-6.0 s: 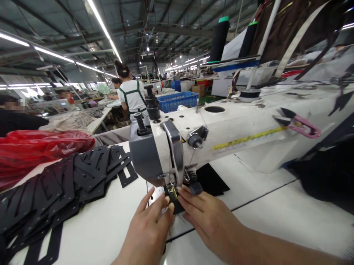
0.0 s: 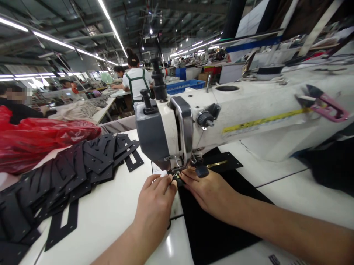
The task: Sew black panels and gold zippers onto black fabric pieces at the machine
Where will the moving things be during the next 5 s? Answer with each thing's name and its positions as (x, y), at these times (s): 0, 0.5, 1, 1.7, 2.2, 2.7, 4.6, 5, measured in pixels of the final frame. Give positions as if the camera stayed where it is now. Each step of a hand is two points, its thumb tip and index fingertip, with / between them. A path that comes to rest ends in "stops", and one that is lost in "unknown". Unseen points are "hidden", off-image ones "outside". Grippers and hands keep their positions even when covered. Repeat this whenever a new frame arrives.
black fabric piece with gold zipper panel: (215, 202) (211, 198) (212, 195) (213, 195) (203, 215) (205, 218) (214, 208) (216, 210)
left hand: (173, 188)/(180, 184) (173, 182)/(176, 184) (171, 182)/(174, 185) (170, 181)/(175, 183) (173, 217)/(182, 207) (175, 220)/(182, 203) (176, 224)/(191, 219) (175, 203)/(181, 206)

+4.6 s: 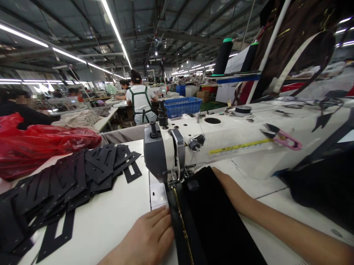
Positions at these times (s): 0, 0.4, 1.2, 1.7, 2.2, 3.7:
black fabric piece with gold zipper panel: (206, 221) (208, 224) (206, 223) (209, 227) (214, 227) (207, 228)
left hand: (171, 235)/(184, 231) (171, 216)/(176, 219) (170, 215)/(177, 217) (173, 213)/(178, 213) (171, 212)/(179, 205) (173, 226)/(182, 219)
right hand: (203, 178)/(198, 176) (208, 169)/(200, 172) (212, 166)/(210, 179) (201, 180)/(199, 182) (187, 205)/(176, 193) (186, 220)/(176, 199)

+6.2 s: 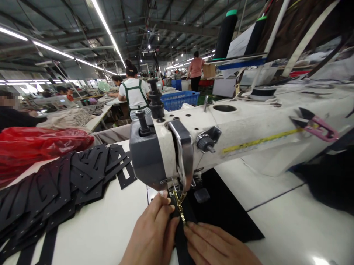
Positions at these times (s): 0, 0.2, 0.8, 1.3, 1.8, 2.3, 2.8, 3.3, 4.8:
black fabric piece with gold zipper panel: (210, 213) (209, 207) (201, 206) (202, 204) (206, 208) (206, 203) (200, 192) (198, 189) (194, 182)
left hand: (172, 217)/(179, 209) (171, 212)/(179, 207) (175, 231)/(183, 223) (177, 230)/(188, 216) (176, 241)/(185, 230) (174, 232)/(180, 220) (170, 216)/(179, 206) (167, 222)/(175, 215) (169, 206)/(175, 205)
right hand: (193, 245)/(182, 243) (192, 239)/(179, 235) (181, 197)/(185, 196) (181, 184)/(182, 190) outside/(184, 242) (191, 247)/(179, 229) (186, 221)/(173, 210) (190, 214)/(178, 205) (178, 196)/(171, 198)

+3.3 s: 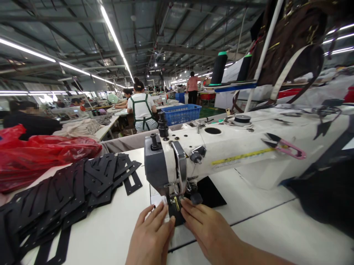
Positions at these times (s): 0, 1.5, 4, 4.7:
black fabric piece with gold zipper panel: (196, 197) (194, 191) (218, 230) (213, 235)
left hand: (169, 226)/(176, 221) (171, 211)/(176, 211) (171, 225)/(177, 214) (170, 219)/(177, 215)
right hand: (189, 219)/(179, 211) (179, 204)/(172, 206) (205, 172)/(203, 169) (188, 211)/(180, 211)

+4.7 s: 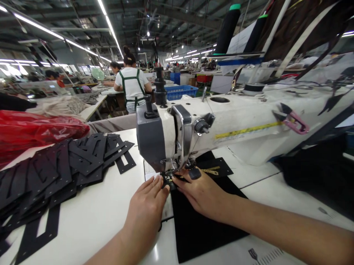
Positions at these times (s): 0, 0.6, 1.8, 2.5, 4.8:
black fabric piece with gold zipper panel: (206, 205) (203, 201) (202, 191) (204, 197) hidden
black slotted panel: (40, 232) (40, 232) (40, 232) (40, 232) outside
left hand: (164, 194)/(171, 189) (164, 188)/(170, 185) (162, 184)/(167, 185) (158, 197)/(167, 188) outside
right hand: (182, 186)/(174, 186) (182, 182)/(178, 188) (181, 180)/(173, 182) (182, 186)/(177, 166) unknown

